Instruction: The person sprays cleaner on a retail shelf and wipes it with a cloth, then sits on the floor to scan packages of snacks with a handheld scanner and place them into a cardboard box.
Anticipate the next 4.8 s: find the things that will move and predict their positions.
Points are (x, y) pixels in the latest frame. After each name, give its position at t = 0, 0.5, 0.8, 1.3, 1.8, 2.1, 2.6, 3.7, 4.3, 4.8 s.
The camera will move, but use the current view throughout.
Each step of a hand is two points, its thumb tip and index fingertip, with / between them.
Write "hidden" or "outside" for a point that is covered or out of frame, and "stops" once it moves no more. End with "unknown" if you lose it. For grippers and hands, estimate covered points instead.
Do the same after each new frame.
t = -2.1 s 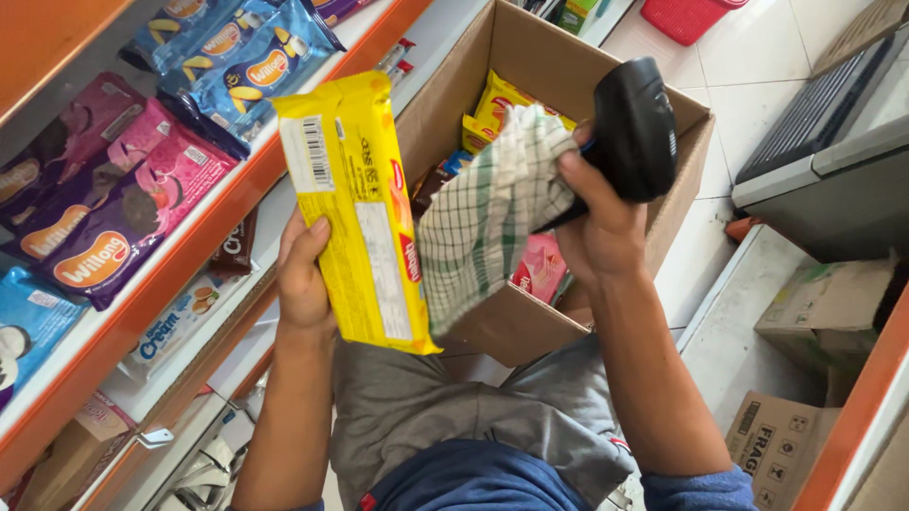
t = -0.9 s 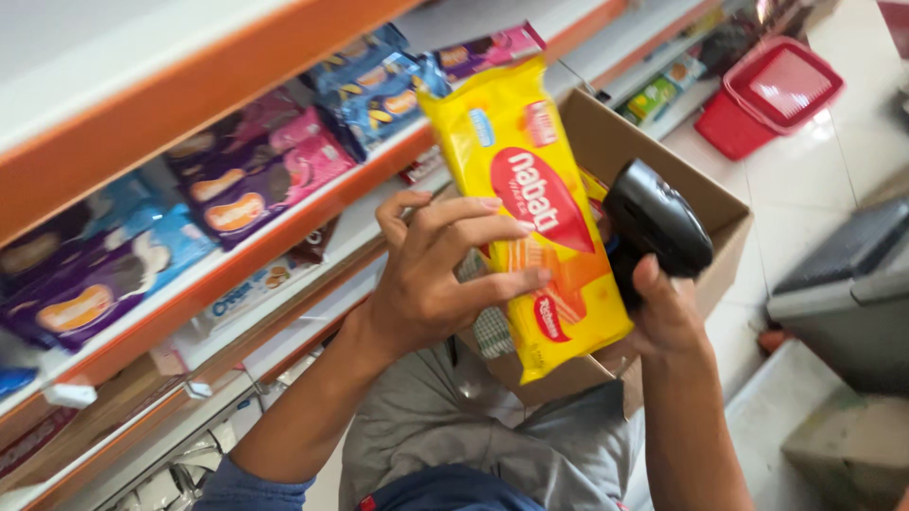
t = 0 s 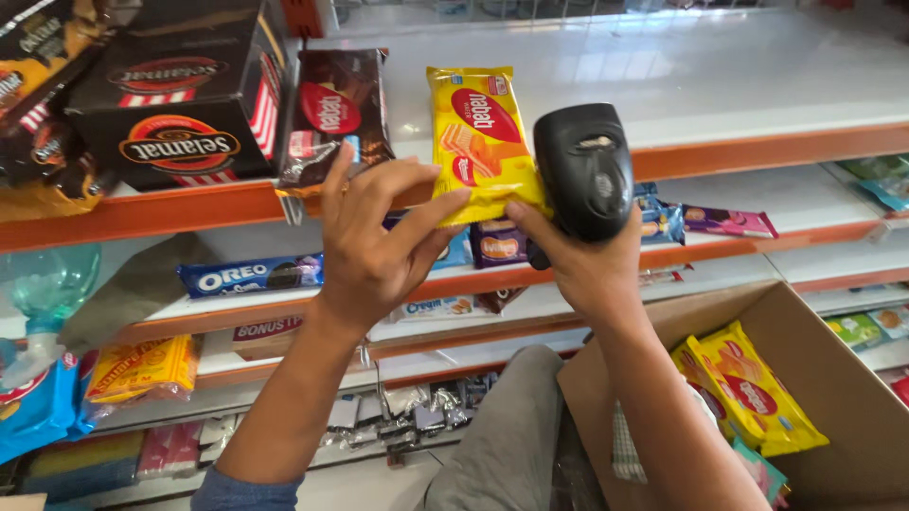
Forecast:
black handheld barcode scanner: (582, 173) (533, 154) (530, 153) (682, 292) (793, 362) (746, 386) (688, 408) (685, 397) (840, 375) outside
green and white checked cloth: (628, 443) (628, 443) (628, 443) (628, 443) (670, 460) (674, 473) (682, 472) (692, 465) (696, 458) (696, 458)
yellow Nabati wafer pack: (483, 145) (454, 126) (450, 127) (449, 91) stops
brown Nabati chocolate wafer pack: hidden hidden hidden hidden (773, 369) (773, 369) (773, 369) hidden (842, 376) (819, 345)
left hand: (456, 229)/(458, 191) (432, 200)/(433, 182) (438, 198)/(434, 182) (623, 344)/(627, 337) (722, 428)/(705, 425) (720, 443)/(686, 442) (726, 443)/(695, 441) (732, 439)/(704, 432) (742, 409)/(711, 360) (762, 385)/(764, 369)
right hand: (512, 216)/(533, 178) (491, 182)/(506, 168) (492, 185)/(499, 166) (628, 297)/(652, 285) (776, 374)/(800, 360) (733, 409)/(754, 383) (677, 436)/(703, 419) (677, 437)/(680, 410) (792, 400)/(818, 376) (841, 443)/(850, 434)

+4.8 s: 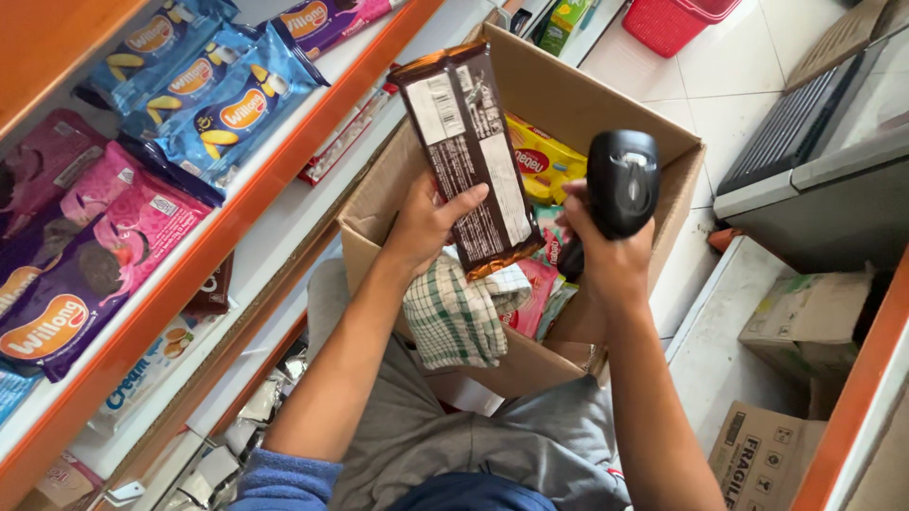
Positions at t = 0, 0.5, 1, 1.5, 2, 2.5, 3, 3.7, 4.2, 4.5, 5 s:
black handheld barcode scanner: (619, 186) (580, 226) (554, 222) (553, 224) (638, 204) (559, 214) (244, 249) outside outside outside (391, 232)
brown Nabati chocolate wafer pack: (466, 159) (490, 150) (511, 166) (512, 171) (535, 185) (380, 197) outside hidden hidden hidden hidden
left hand: (482, 190)/(482, 164) (490, 179)/(477, 135) (481, 184)/(478, 144) (486, 188)/(480, 148) (479, 201)/(484, 177) (369, 219)/(377, 221) outside outside outside outside (281, 329)/(259, 317)
right hand: (560, 204)/(565, 187) (546, 238)/(564, 215) (541, 239)/(565, 219) (540, 242)/(568, 228) (603, 203)/(594, 196) (509, 263)/(504, 201) (180, 347)/(146, 241) outside outside outside (352, 262)/(354, 236)

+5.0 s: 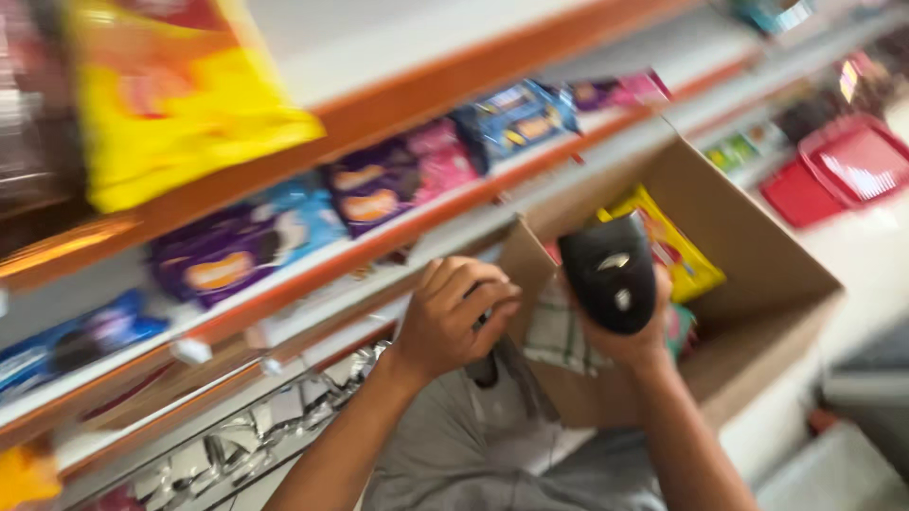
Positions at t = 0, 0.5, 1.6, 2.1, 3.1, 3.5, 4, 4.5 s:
black handheld barcode scanner: (609, 273) (699, 302) hidden (682, 268) (747, 357) (664, 356) (683, 352) (729, 328)
green and white checked cloth: (560, 329) (617, 329) (607, 262) (594, 242) (621, 257) (589, 251) (599, 277) (619, 313)
brown Nabati chocolate wafer pack: hidden hidden hidden (639, 311) (644, 322) (594, 337) (611, 325) (650, 291)
left hand: (514, 308)/(511, 292) (598, 316)/(598, 310) (591, 234)/(576, 246) (561, 207)/(556, 217) (622, 283)/(609, 246) (591, 280)/(570, 236) (604, 322)/(600, 299) (622, 367)/(625, 339)
right hand: (566, 284)/(578, 266) (668, 317)/(682, 303) (578, 312)/(583, 292) (652, 309)/(657, 283) (664, 372)/(700, 336) (619, 380)/(632, 360) (633, 365)/(644, 352) (665, 338)/(678, 324)

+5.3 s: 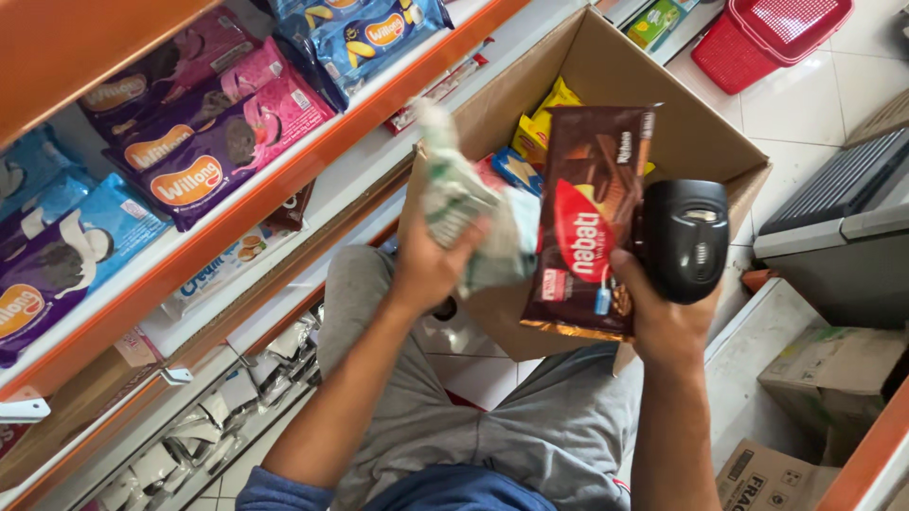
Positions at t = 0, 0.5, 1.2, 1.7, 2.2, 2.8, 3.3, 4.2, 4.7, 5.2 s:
black handheld barcode scanner: (683, 240) (663, 234) (596, 215) (508, 258) (493, 259) (464, 242) (432, 242) outside outside outside
green and white checked cloth: (466, 206) (456, 188) stops
brown Nabati chocolate wafer pack: (589, 223) (567, 233) (472, 176) (395, 213) (371, 248) (334, 242) (278, 202) hidden hidden hidden
left hand: (494, 233)/(478, 184) (480, 243)/(470, 219) (463, 236)/(440, 169) (384, 248)/(420, 209) (379, 281)/(375, 202) (354, 285)/(345, 210) (314, 268)/(273, 182) unknown
right hand: (614, 256)/(639, 230) (602, 258)/(625, 210) (535, 243)/(559, 192) (464, 298)/(455, 253) (469, 302)/(482, 263) (426, 290)/(433, 250) (358, 301)/(373, 243) outside outside outside

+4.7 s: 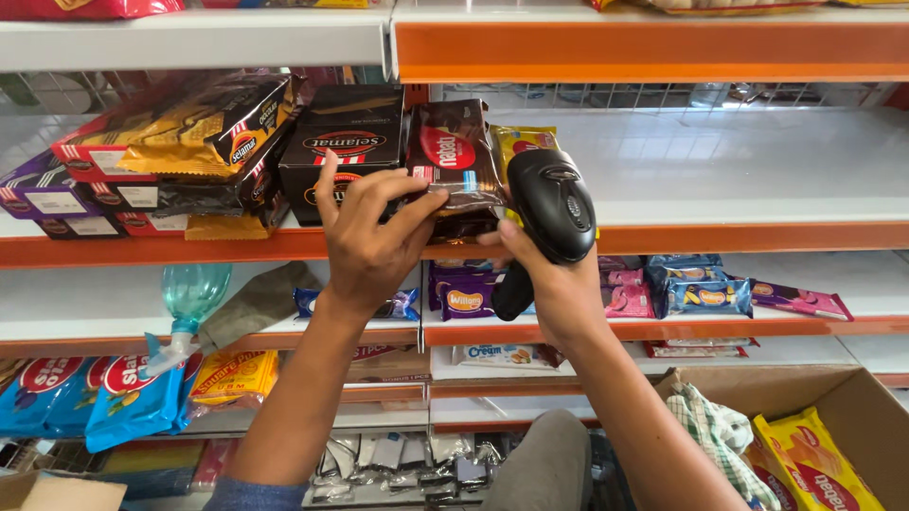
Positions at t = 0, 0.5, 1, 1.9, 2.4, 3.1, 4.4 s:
black handheld barcode scanner: (550, 209) (607, 256) outside (733, 446) (736, 442) (773, 439) (785, 413)
green and white checked cloth: (714, 436) (714, 436) (714, 436) (711, 491) (718, 488) (724, 478) (749, 460)
pink Tango wafer pack: hidden hidden hidden (853, 407) (853, 407) (856, 419) (892, 400)
left hand: (432, 212)/(443, 196) (521, 280)/(515, 272) (780, 419)/(780, 409) (765, 484)/(720, 467) (764, 483)/(722, 465) (767, 474)/(732, 460) (775, 458)/(741, 450)
right hand: (507, 229)/(512, 196) (549, 274)/(553, 233) (852, 399)/(870, 379) (713, 477)/(754, 447) (726, 481)/(765, 452) (761, 476)/(783, 451) (770, 454)/(793, 428)

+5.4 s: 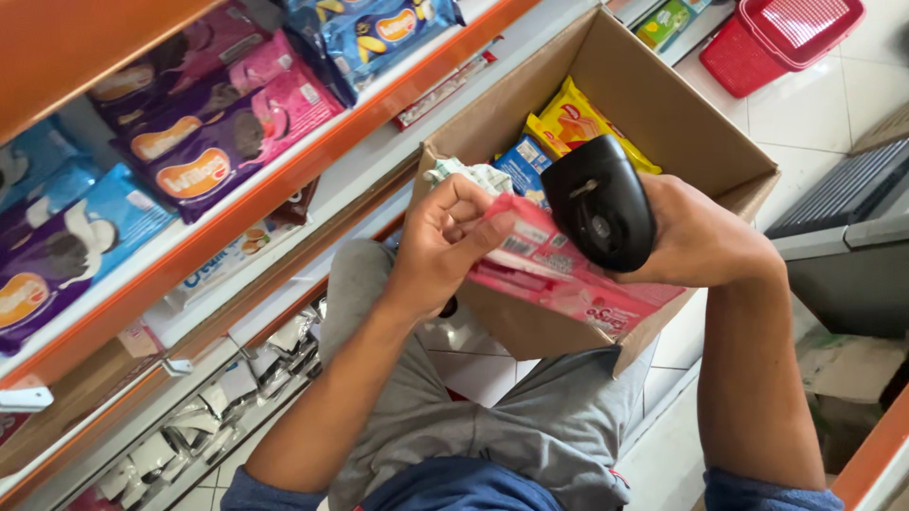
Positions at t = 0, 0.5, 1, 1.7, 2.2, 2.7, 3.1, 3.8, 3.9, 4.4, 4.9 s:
black handheld barcode scanner: (598, 203) (647, 195) (493, 305) (548, 304) (486, 309) (502, 205) (501, 184) (444, 289) (472, 254) (486, 298) (490, 287)
green and white checked cloth: (472, 176) (472, 176) (472, 176) (472, 176) (472, 176) (472, 176) (432, 198) (389, 252) (375, 262) (411, 330) (417, 345)
pink Tango wafer pack: hidden (423, 330) (421, 283) (411, 286) (316, 400) (301, 346) (279, 340) (247, 410) (253, 431) (315, 356) (328, 302)
left hand: (508, 224)/(493, 212) (410, 194)/(405, 205) (402, 197)/(406, 208) (366, 220)/(368, 230) (334, 256)/(343, 267) (373, 308)/(373, 274) (338, 280)/(377, 254) (374, 295)/(396, 252) (404, 310)/(411, 261) (371, 278)/(382, 255) (339, 248)/(375, 236)
right hand: (605, 276)/(593, 210) (582, 215)/(643, 170) (456, 352)/(463, 323) (489, 335)/(506, 299) (454, 359)/(466, 326) (461, 242)/(486, 201) (498, 222)/(502, 176) (421, 303)/(416, 270) (430, 277)/(465, 231) (444, 344)/(448, 295) (453, 343)/(465, 311)

